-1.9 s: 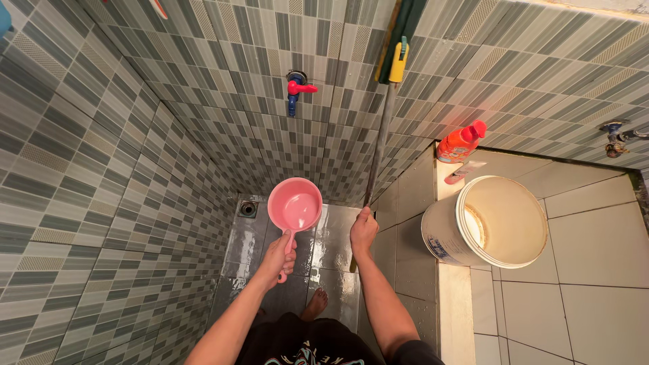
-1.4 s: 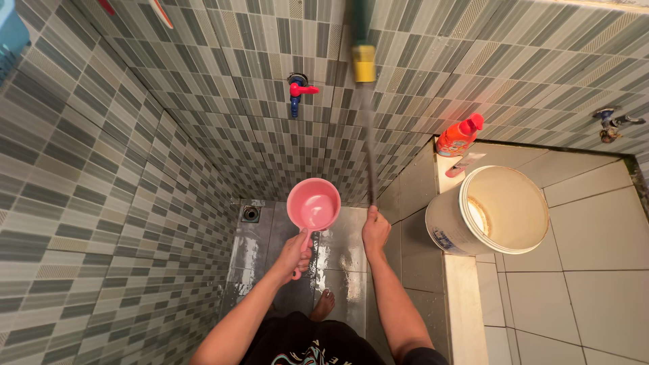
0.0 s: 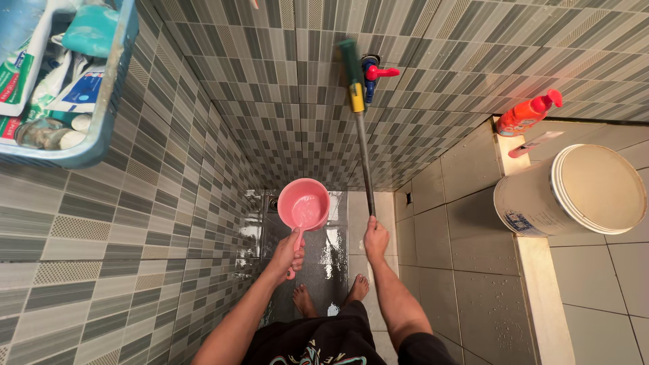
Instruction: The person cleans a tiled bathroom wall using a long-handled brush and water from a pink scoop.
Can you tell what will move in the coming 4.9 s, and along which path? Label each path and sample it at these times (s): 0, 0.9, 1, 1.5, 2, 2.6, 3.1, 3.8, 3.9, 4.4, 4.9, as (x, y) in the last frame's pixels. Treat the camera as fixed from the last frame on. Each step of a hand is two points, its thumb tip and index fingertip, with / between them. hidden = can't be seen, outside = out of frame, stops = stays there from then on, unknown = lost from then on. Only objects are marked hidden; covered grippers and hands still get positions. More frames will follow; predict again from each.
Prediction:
pink plastic water scoop: (303, 208) (323, 211) (329, 212) (328, 208) (335, 209) (334, 208) (330, 207) (328, 207) (326, 207) (318, 209) (319, 210)
long-handled green and yellow brush: (362, 142) (400, 170) (416, 162) (460, 137) (450, 142) (422, 180) (444, 150) (415, 167) (399, 161) (391, 165) (388, 158)
left hand: (297, 228)/(301, 244) (313, 231)/(315, 247) (318, 232)/(321, 247) (316, 228)/(318, 244) (322, 228)/(323, 244) (322, 228)/(323, 244) (318, 226)/(321, 243) (317, 225)/(319, 242) (316, 225)/(317, 241) (308, 228)/(311, 244) (310, 228)/(313, 244)
right hand: (371, 212)/(370, 227) (392, 233)/(384, 250) (396, 220)/(383, 233) (415, 180)/(395, 193) (420, 194)/(403, 207) (393, 225)/(375, 241) (402, 196)/(383, 210) (381, 217)/(363, 229) (375, 218)/(364, 230) (382, 220)/(374, 234) (380, 218)/(372, 232)

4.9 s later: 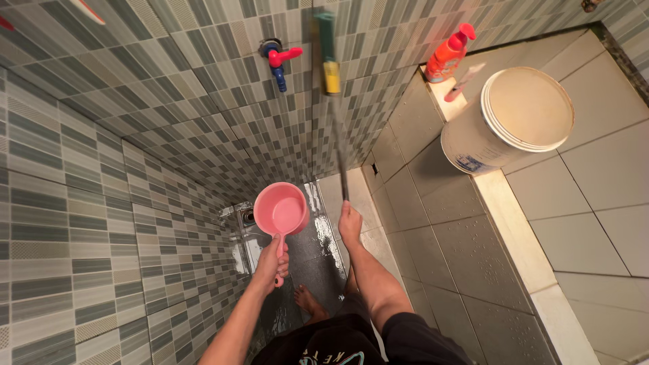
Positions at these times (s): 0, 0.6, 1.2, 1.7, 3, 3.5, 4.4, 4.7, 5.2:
pink plastic water scoop: (281, 213) (272, 212) (259, 213) (254, 210) (267, 210) (271, 216) (270, 224) (283, 213) (278, 206)
long-handled green and yellow brush: (338, 139) (350, 160) (346, 176) (348, 175) (340, 172) (342, 184) (367, 178) (373, 171) (360, 184)
left hand: (276, 234)/(285, 249) (269, 235)/(278, 249) (256, 234)/(266, 247) (252, 231)/(261, 244) (265, 232)/(273, 245) (267, 235)/(275, 249) (268, 246)/(277, 260) (280, 233)/(288, 247) (277, 227)/(284, 240)
right hand: (347, 200)/(345, 216) (335, 213)/(324, 231) (334, 199)/(322, 204) (333, 203)/(321, 211) (335, 189)/(322, 198) (341, 193)/(332, 200) (366, 187)/(365, 188) (372, 179)/(371, 176) (340, 220)/(335, 225)

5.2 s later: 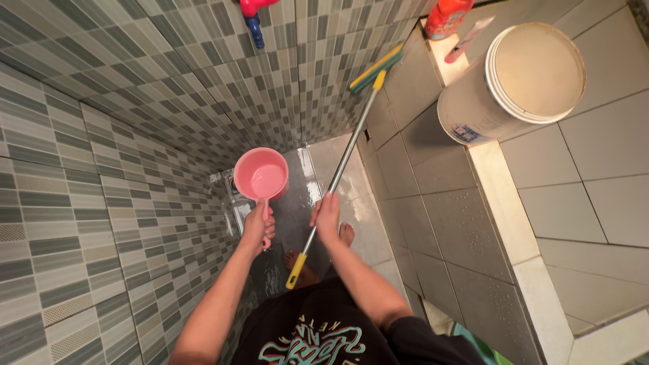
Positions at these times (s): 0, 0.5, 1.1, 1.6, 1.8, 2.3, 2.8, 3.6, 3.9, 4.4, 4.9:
pink plastic water scoop: (262, 177) (233, 186) (242, 185) (252, 182) (251, 181) (255, 179) (272, 171) (292, 143) (297, 146) (299, 149) (285, 159)
long-handled green and yellow brush: (349, 152) (329, 115) (331, 113) (321, 106) (331, 73) (354, 101) (356, 97) (390, 69) (396, 54) (389, 34) (334, 36)
left hand: (261, 200)/(270, 212) (236, 211)/(248, 223) (242, 209)/(253, 222) (251, 206)/(262, 219) (251, 205)/(261, 218) (254, 203)/(264, 217) (271, 194)/(281, 208) (293, 171)/(304, 185) (299, 171)/(311, 185) (305, 174)/(316, 186) (293, 185)/(305, 196)
right hand: (328, 191)/(323, 195) (325, 168)/(315, 181) (332, 168)/(324, 188) (328, 165)/(322, 182) (339, 137)/(333, 157) (349, 158)/(338, 177) (353, 153)/(344, 174) (381, 127)/(370, 146) (385, 117)/(373, 138) (380, 108)/(369, 126) (352, 113)/(350, 131)

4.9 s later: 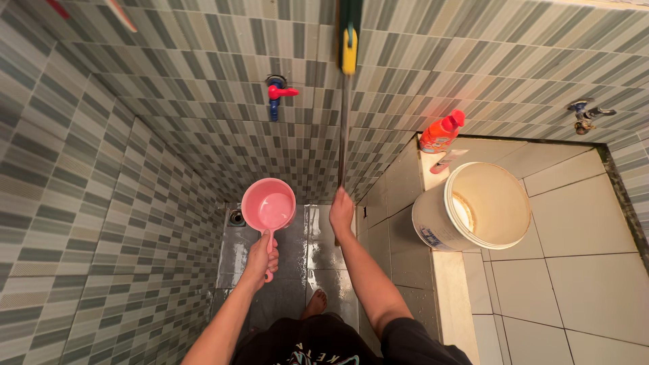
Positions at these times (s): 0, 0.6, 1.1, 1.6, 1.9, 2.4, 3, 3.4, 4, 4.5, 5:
pink plastic water scoop: (269, 208) (233, 224) (231, 226) (230, 225) (242, 222) (240, 221) (242, 234) (228, 246) (208, 246) (207, 243) (220, 236)
long-handled green and yellow brush: (344, 127) (328, 115) (301, 114) (324, 113) (329, 128) (349, 123) (330, 194) (298, 169) (254, 175) (240, 186) (264, 195)
left hand: (266, 232)/(274, 245) (231, 250)/(242, 263) (227, 251)/(237, 265) (227, 249)/(237, 262) (239, 245)/(249, 259) (238, 246)/(248, 259) (237, 259)/(245, 274) (223, 272)/(231, 287) (210, 270)/(222, 282) (211, 264)/(224, 274) (225, 256)/(235, 266)
right hand: (341, 189)/(337, 203) (332, 188)/(331, 202) (322, 185)/(326, 199) (342, 183)/(343, 198) (349, 193)/(350, 206) (355, 192)/(353, 203) (347, 249)/(352, 266) (328, 210)/(340, 222) (297, 216)/(312, 223) (285, 220)/(292, 228) (300, 219)/(311, 226)

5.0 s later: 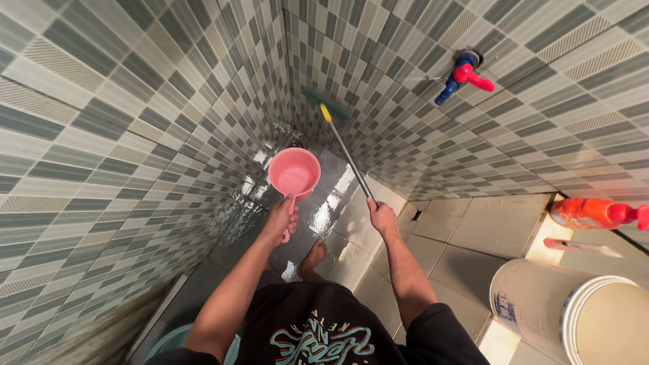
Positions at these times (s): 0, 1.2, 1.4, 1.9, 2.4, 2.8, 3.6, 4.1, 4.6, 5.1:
pink plastic water scoop: (294, 175) (354, 128) (319, 161) (318, 109) (290, 172) (281, 179) (283, 173) (299, 185) (304, 212) (303, 217)
long-handled green and yellow brush: (347, 154) (378, 191) (378, 196) (361, 174) (341, 157) (330, 158) (336, 163) (341, 162) (332, 162) (326, 163)
left hand: (290, 196)/(294, 210) (350, 148)/(354, 160) (317, 180)/(321, 191) (315, 126)/(322, 139) (282, 191)/(288, 206) (269, 199)/(278, 212) (269, 187)/(273, 204) (286, 198)/(288, 214) (296, 229)/(301, 243) (299, 233)/(303, 246)
right hand: (369, 198)/(373, 208) (388, 232)/(389, 248) (387, 236)/(389, 249) (374, 215)/(379, 227) (358, 203)/(359, 205) (343, 199)/(346, 202) (347, 197)/(354, 211) (357, 201)/(362, 204) (353, 210)/(354, 216) (345, 202)/(348, 209)

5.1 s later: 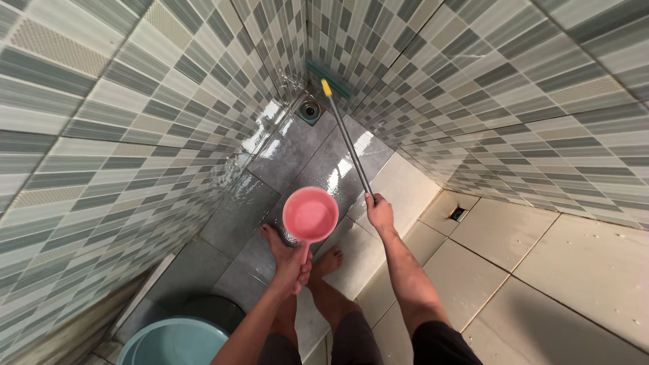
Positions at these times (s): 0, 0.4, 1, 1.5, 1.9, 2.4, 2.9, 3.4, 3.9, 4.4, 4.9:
pink plastic water scoop: (310, 217) (314, 194) (310, 202) (306, 208) (310, 206) (321, 209) (318, 208) (312, 213) (311, 217) (316, 215) (325, 214)
long-handled green and yellow brush: (347, 138) (345, 147) (339, 139) (342, 138) (365, 144) (360, 146) (366, 157) (365, 114) (387, 90) (378, 167) (386, 103)
left hand: (303, 240)/(307, 257) (307, 219)/(313, 236) (303, 224)/(308, 241) (297, 233)/(303, 248) (303, 232)/(309, 248) (314, 233)/(320, 249) (311, 236)/(317, 252) (304, 240)/(312, 254) (303, 243)/(309, 258) (308, 242)/(315, 257) (315, 241)/(321, 257)
right hand: (368, 194)/(371, 202) (361, 186)/(362, 196) (352, 172)/(356, 186) (360, 179)/(364, 191) (390, 202)/(390, 212) (381, 202)/(381, 215) (387, 216)/(384, 231) (386, 211)/(382, 223) (417, 201)/(410, 212) (395, 223)/(393, 236) (416, 207)/(405, 215)

